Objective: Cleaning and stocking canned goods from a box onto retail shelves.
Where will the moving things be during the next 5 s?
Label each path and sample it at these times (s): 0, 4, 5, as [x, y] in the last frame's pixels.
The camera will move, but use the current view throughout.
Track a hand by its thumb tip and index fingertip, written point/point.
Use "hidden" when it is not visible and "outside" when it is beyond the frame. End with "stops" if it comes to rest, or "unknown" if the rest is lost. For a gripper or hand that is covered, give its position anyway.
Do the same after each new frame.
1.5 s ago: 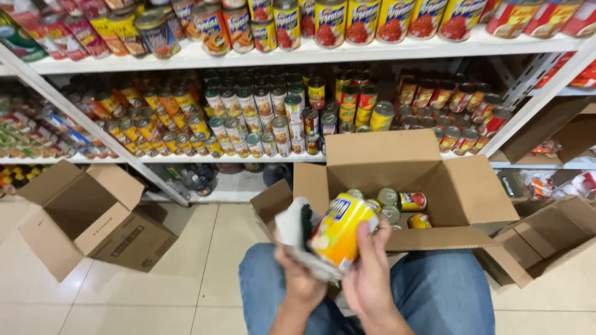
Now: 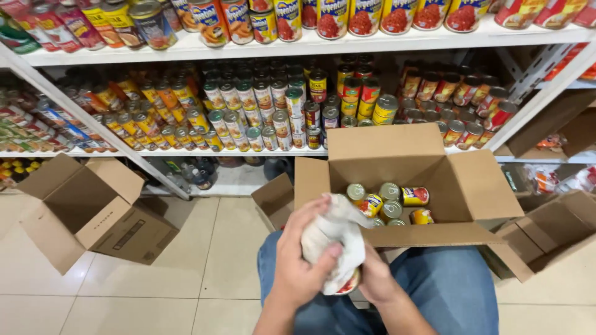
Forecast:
white and green cleaning cloth: [333, 240] [311, 231] [314, 217]
left hand: [338, 252]/[323, 206] [292, 224]/[306, 217] [296, 205]/[309, 199]
right hand: [354, 246]/[337, 227] [398, 6]/[392, 7] [388, 208]/[399, 200]

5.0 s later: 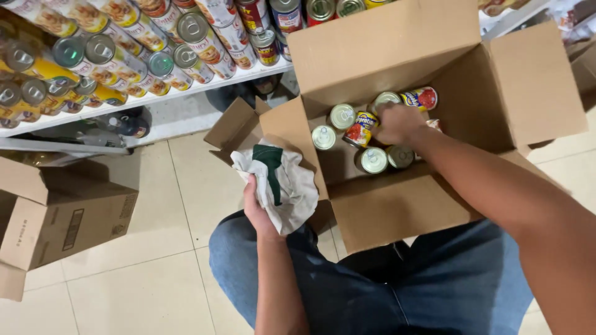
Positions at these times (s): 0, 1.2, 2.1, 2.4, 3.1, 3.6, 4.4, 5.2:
white and green cleaning cloth: [277, 186] [336, 226] [433, 283] [454, 279] [417, 299] [408, 307] outside outside
yellow Argentina corned beef can: [360, 129] [411, 219] [444, 254] [480, 266] [475, 320] [465, 310] outside outside
left hand: [248, 177]/[265, 158] [322, 225]/[310, 196] [443, 317]/[459, 298] [470, 312]/[475, 283] [440, 315]/[377, 252] [445, 332]/[403, 281] outside/[414, 309] outside
right hand: [374, 131]/[387, 114] [445, 202]/[416, 154] [473, 226]/[433, 182] [512, 246]/[443, 195] outside/[467, 228] [480, 334]/[481, 238] outside/[509, 281] [344, 303]/[298, 289]

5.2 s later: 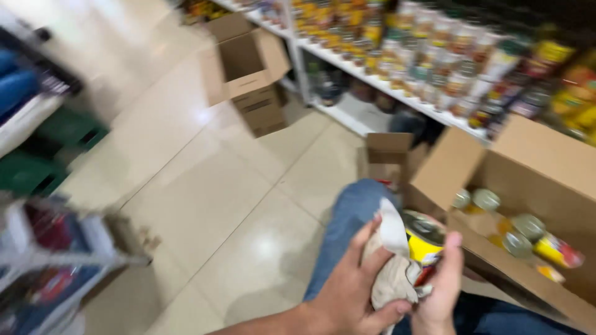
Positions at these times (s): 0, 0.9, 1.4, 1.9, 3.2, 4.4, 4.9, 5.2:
white and green cleaning cloth: [391, 263] [508, 300] [462, 285] [444, 262] [428, 251] [469, 292] [433, 276] [438, 258]
yellow Argentina corned beef can: [421, 246] [526, 328] [487, 272] [468, 237] [459, 242] [506, 288] [463, 269] [456, 281]
left hand: [406, 303]/[390, 240] outside/[509, 266] [472, 328]/[462, 258] [457, 302]/[435, 237] [439, 289]/[414, 230] [476, 321]/[464, 256] [446, 297]/[431, 243] [457, 272]/[441, 218]
right hand: [454, 237]/[419, 216] [577, 327]/[529, 266] [539, 279]/[493, 237] [512, 238]/[469, 212] [488, 241]/[463, 222] [545, 298]/[519, 268] [503, 271]/[482, 245] [479, 285]/[465, 264]

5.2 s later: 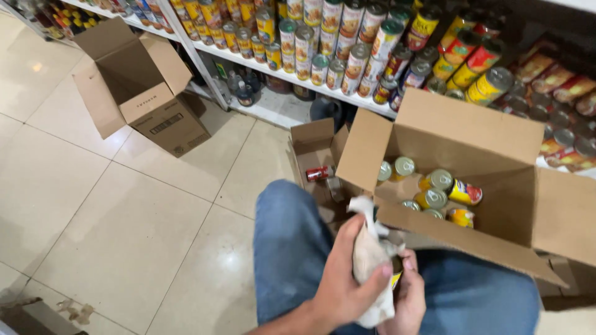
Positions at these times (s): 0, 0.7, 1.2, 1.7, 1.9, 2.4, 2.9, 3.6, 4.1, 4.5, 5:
white and green cleaning cloth: [371, 262] [356, 254] [381, 247] [388, 245] [394, 247] [396, 243] [400, 247] [379, 252] [380, 244] [363, 223] [413, 277]
yellow Argentina corned beef can: [393, 274] [383, 269] [400, 261] [417, 248] [410, 257] [411, 246] [413, 260] [409, 275] [405, 262] [398, 248] [423, 245]
left hand: [389, 274]/[364, 221] [378, 279]/[356, 223] [399, 260]/[379, 205] [394, 254]/[385, 233] [388, 258]/[381, 247] [404, 255]/[392, 237] [411, 275]/[392, 216] [403, 287]/[394, 224] [409, 281]/[401, 222] [379, 240]/[373, 218] [415, 309]/[409, 269]
right hand: [413, 266]/[398, 249] [407, 247]/[381, 233] [420, 248]/[403, 228] [446, 257]/[417, 233] [425, 253]/[398, 230] [426, 250]/[399, 226] [437, 259]/[429, 226] [460, 252]/[443, 212] [457, 234]/[455, 224] [413, 246]/[425, 227] [458, 242]/[429, 222]

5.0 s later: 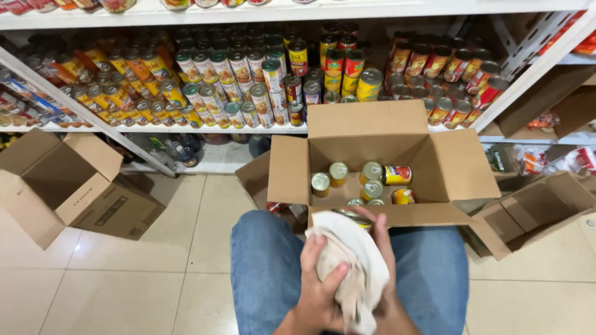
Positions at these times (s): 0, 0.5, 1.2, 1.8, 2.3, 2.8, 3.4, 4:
white and green cleaning cloth: [352, 265] [313, 234] [351, 251] [311, 237] [274, 224] [287, 239] [346, 238] [351, 254]
yellow Argentina corned beef can: [354, 233] [345, 231] [367, 254] [343, 234] [336, 235] [337, 238] [364, 226] [379, 207]
left hand: [368, 294]/[341, 260] [339, 247]/[315, 220] [363, 262]/[343, 210] [328, 236]/[316, 219] [278, 220]/[278, 211] [319, 255]/[305, 213] [353, 258]/[353, 215] [355, 239]/[354, 213]
right hand: [381, 218]/[356, 210] [376, 221]/[345, 208] [384, 233]/[370, 210] [376, 212]/[347, 202] [357, 235]/[336, 219] [355, 239]/[332, 225] [354, 249]/[371, 206] [412, 206]/[379, 187]

